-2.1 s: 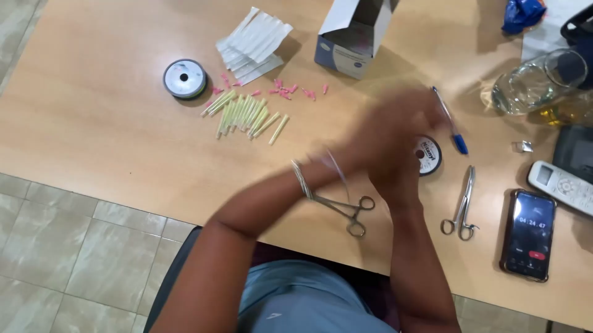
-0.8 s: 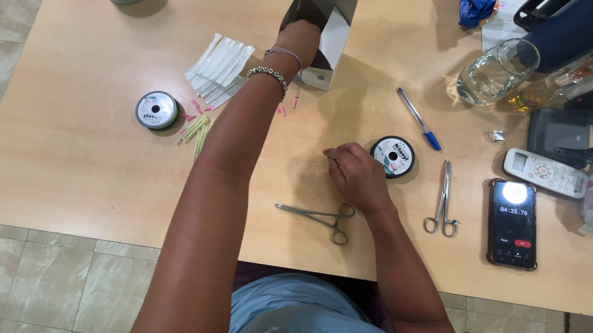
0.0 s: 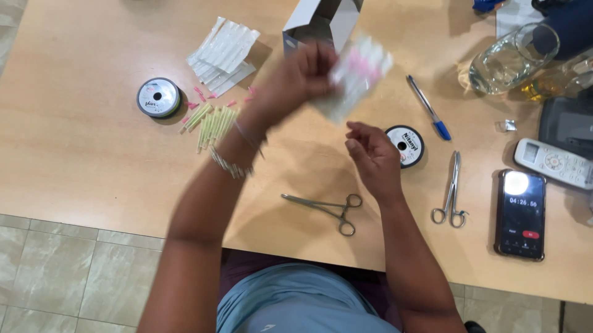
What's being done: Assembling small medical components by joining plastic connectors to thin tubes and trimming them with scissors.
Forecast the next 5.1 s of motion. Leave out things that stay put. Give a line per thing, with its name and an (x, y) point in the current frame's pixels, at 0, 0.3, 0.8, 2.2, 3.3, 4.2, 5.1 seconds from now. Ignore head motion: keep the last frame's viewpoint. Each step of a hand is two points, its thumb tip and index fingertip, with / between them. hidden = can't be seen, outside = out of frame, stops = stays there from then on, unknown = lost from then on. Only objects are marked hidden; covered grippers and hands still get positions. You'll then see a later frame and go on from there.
strip of packaged pink needles: (354, 78) (352, 136) (338, 139) (326, 156) (330, 155) (292, 87) (295, 89)
needle with pink hub: hidden hidden hidden hidden hidden (379, 117) (353, 127)
clear plastic needle cap: hidden hidden hidden hidden hidden (372, 114) (347, 125)
left hand: (338, 88)/(338, 64) (343, 138)/(351, 124) (322, 138)/(317, 119) (324, 135)/(326, 134) (327, 134)/(326, 138) (271, 77)/(276, 73) (327, 121)/(314, 90)
right hand: (351, 142)/(352, 127) (351, 139)/(355, 128) (348, 147)/(366, 125) (341, 134)/(354, 160) (354, 140)/(354, 134) (398, 126)/(397, 123) (367, 133)/(368, 128)

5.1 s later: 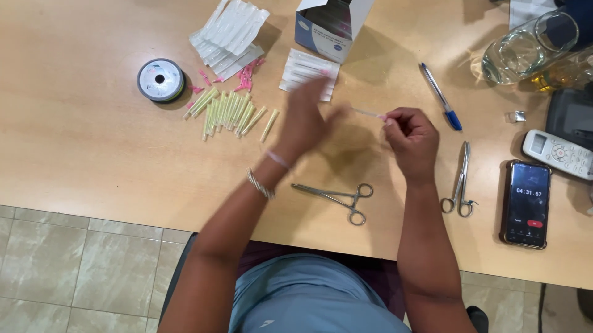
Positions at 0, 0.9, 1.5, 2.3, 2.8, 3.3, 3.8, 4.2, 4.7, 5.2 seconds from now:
needle with pink hub: (373, 115) (351, 135) (356, 136) (346, 141) stops
clear plastic needle cap: (367, 113) hidden hidden hidden hidden hidden (299, 113) stops
thin translucent nylon thread: hidden hidden hidden hidden hidden hidden (347, 132) (356, 122) (372, 117) (358, 122)
left hand: (344, 108)/(333, 75) (344, 139)/(348, 137) (343, 142)/(350, 139) (316, 125)/(320, 118) (322, 121)/(323, 117) (336, 123)/(335, 110) (347, 136)/(349, 123) (341, 124)/(341, 122) (339, 126)/(335, 110) (342, 128)/(343, 126)
right hand: (387, 122)/(389, 117) (357, 128)/(355, 134) (361, 130)/(364, 138) (356, 142)/(354, 132) (361, 103)/(368, 96) (361, 119)/(377, 108) (348, 136)/(350, 128) (370, 121)/(375, 118) (380, 115)/(384, 116) (372, 117)/(376, 115)

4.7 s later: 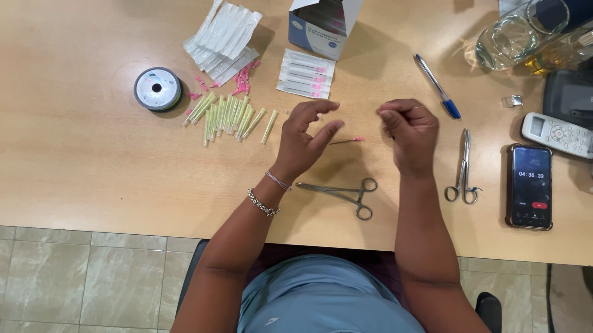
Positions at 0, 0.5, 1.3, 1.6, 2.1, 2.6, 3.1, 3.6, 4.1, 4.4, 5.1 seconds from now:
needle with pink hub: (347, 141) (347, 141) (347, 141) (347, 141) (347, 141) (347, 141) (334, 126) (320, 110) stops
thin translucent nylon thread: (372, 112) (359, 118) hidden hidden hidden hidden hidden (351, 121) (337, 128) stops
left hand: (341, 123)/(336, 107) (344, 125)/(345, 123) (322, 112)/(322, 113) (316, 110)/(318, 113) (345, 130)/(345, 129) (351, 130)/(347, 129) (352, 138)/(351, 136) (314, 103)/(315, 92) stops
right hand: (380, 110)/(384, 110) (372, 112)/(376, 110) (391, 97)/(392, 98) (371, 146)/(373, 164) (355, 134)/(355, 124) (372, 122)/(373, 119) (396, 104)/(398, 105) (360, 118)/(366, 113) (343, 132)/(358, 132) (341, 132)/(356, 132) (334, 125)/(351, 109)

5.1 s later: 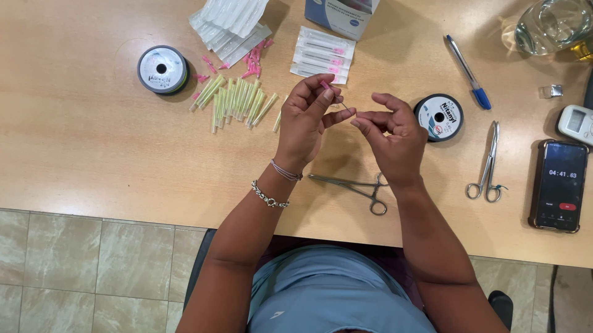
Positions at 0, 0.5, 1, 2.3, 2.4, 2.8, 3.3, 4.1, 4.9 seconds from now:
needle with pink hub: (336, 96) (328, 91) (336, 96) (375, 133) (376, 136) (371, 136) (370, 134) (369, 137) (368, 139)
thin translucent nylon thread: (354, 116) (354, 118) (354, 120) (396, 145) (399, 147) (376, 165) (375, 165) stops
left hand: (330, 90)/(333, 77) (321, 85)/(322, 72) (329, 89)/(329, 72) (375, 133)/(375, 117) (375, 132)/(376, 116) (371, 128)/(373, 115) stops
right hand: (355, 116)/(374, 99) (350, 129)/(379, 90) (356, 121)/(376, 115) (380, 109)/(379, 107) (396, 103)/(394, 104) (403, 110)/(401, 92) (493, 78)/(489, 82) (431, 84)/(431, 89) (371, 111)/(375, 108)

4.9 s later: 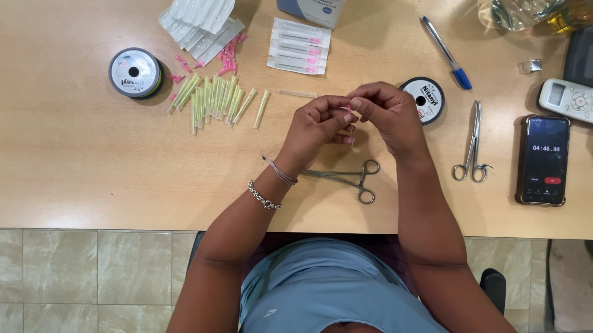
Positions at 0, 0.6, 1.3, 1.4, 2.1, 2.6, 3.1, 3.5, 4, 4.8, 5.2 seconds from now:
needle with pink hub: (351, 127) (352, 126) (344, 123) (349, 126) (331, 97) (334, 82) (334, 77) (335, 77) (340, 77) stops
curved metal forceps: (342, 178) (342, 178) (342, 178) (342, 178) (342, 178) (344, 176) (349, 146) (333, 112) (335, 110) (337, 114) (336, 115)
thin translucent nylon thread: (357, 150) (356, 149) (350, 150) (351, 146) (357, 112) (362, 84) (363, 80) (364, 77) (365, 73) hidden hidden
left hand: (350, 116)/(352, 104) (351, 116)/(353, 103) (342, 112)/(344, 97) (347, 117)/(350, 103) (314, 93)/(311, 85) (315, 89)/(309, 83) (314, 86)/(308, 82) (316, 85)/(310, 81) (321, 87)/(317, 80) (320, 87)/(321, 88) (320, 88)/(321, 89)
right hand: (352, 98)/(356, 95) (361, 89)/(362, 91) (354, 97)/(352, 87) (354, 95)/(352, 92) (364, 179)/(363, 157) (373, 199)/(373, 176) (328, 199)/(335, 165) (315, 155)/(327, 143) (319, 151)/(337, 144) stops

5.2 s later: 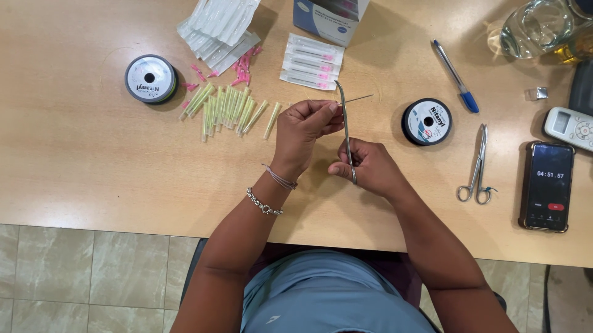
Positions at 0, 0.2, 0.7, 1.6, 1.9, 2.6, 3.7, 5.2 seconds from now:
needle with pink hub: (354, 99) (353, 99) (354, 102) (350, 104) (352, 107) (327, 81) (360, 128) hidden
curved metal forceps: (347, 132) (347, 132) (346, 134) (341, 136) (343, 138) (357, 146) (345, 179) (345, 179)
left hand: (333, 105)/(333, 107) (333, 106)/(334, 106) (337, 105)/(338, 107) (333, 104)/(335, 111) (335, 107)/(338, 112) (310, 89)/(320, 88) (354, 122)/(359, 126) (301, 93)/(311, 91)
right hand: (328, 169)/(343, 164) (328, 169)/(344, 165) (325, 165)/(344, 166) (322, 165)/(336, 171) (326, 171)/(342, 171) (353, 192)/(367, 153) (363, 137)/(370, 121) (380, 114)/(386, 117)

